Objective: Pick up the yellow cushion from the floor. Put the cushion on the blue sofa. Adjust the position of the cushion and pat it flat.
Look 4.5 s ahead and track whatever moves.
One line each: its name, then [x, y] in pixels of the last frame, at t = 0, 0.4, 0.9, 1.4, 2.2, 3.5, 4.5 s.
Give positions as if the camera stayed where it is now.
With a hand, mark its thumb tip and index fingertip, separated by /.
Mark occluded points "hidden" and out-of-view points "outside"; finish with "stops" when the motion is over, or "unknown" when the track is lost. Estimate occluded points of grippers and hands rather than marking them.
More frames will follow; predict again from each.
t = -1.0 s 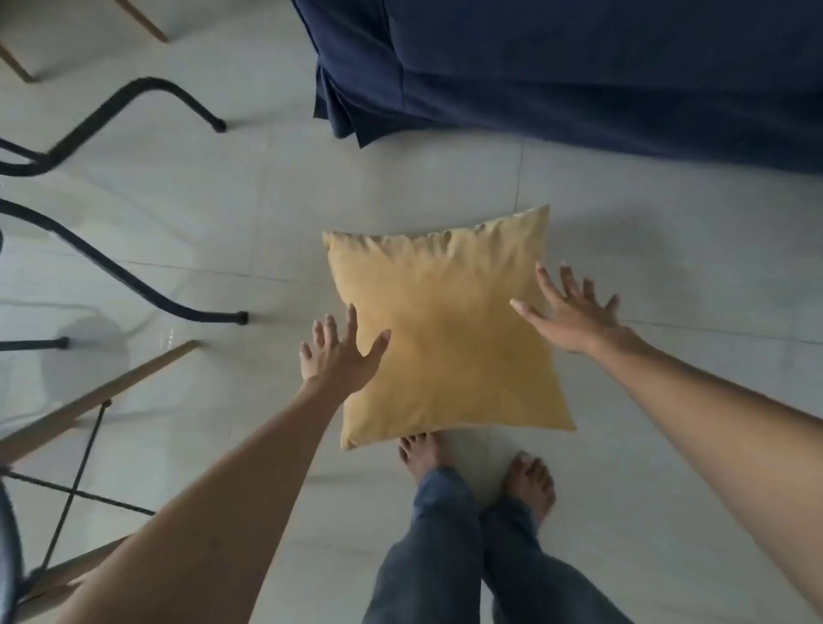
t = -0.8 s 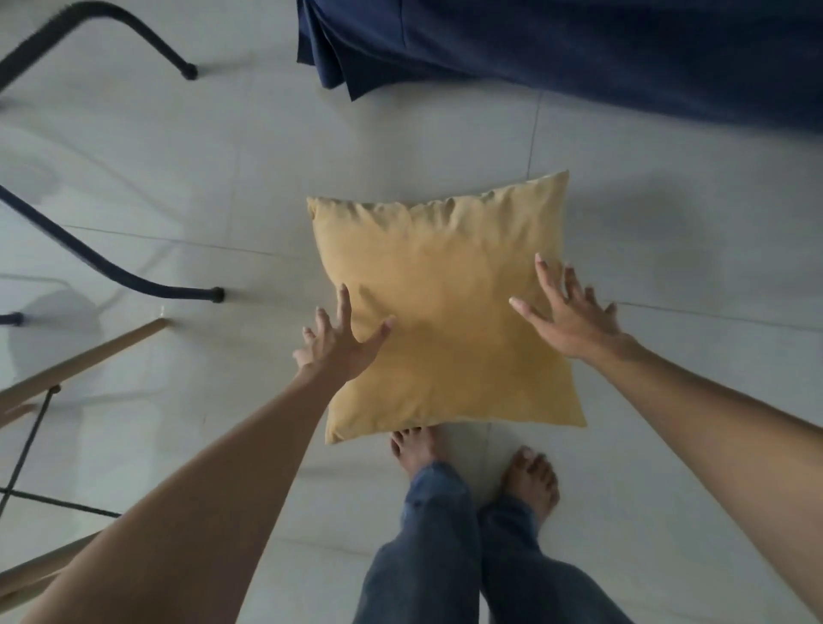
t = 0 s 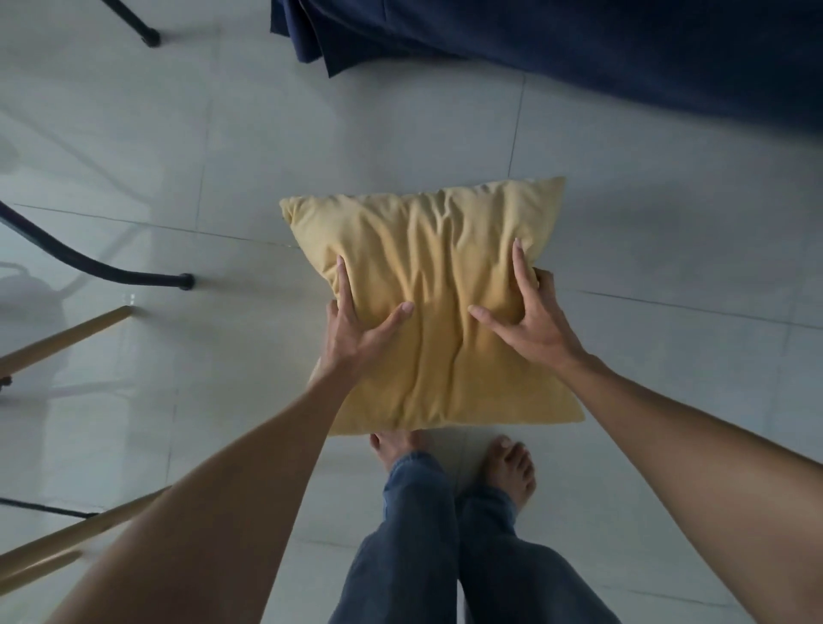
yellow cushion: [435, 311] [455, 339] hidden hidden hidden hidden hidden
left hand: [412, 304]/[339, 257] [423, 323]/[321, 251] unknown
right hand: [472, 311]/[519, 240] [498, 335]/[563, 237] unknown

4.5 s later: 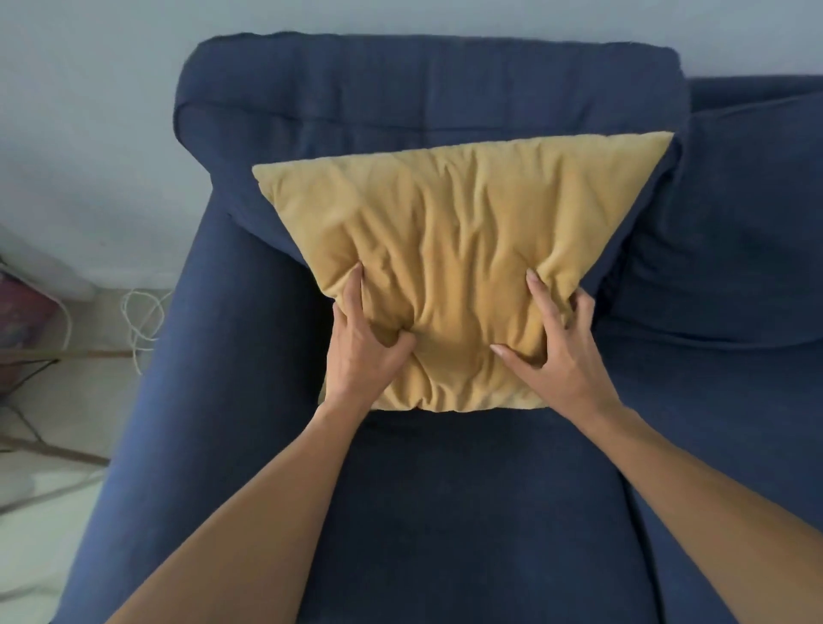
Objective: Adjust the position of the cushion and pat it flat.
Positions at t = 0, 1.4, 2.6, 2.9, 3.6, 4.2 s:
yellow cushion: [455, 286] [450, 326] [467, 337] [468, 335] [465, 332] [468, 320]
left hand: [411, 331]/[355, 264] [351, 262]/[328, 274] [409, 288]/[358, 238] [374, 275]/[343, 234] [408, 271]/[379, 232] [415, 512]/[385, 464]
right hand: [492, 350]/[531, 271] [559, 286]/[566, 272] [564, 297]/[594, 250] [573, 296]/[596, 256] [510, 267]/[535, 218] [489, 507]/[504, 467]

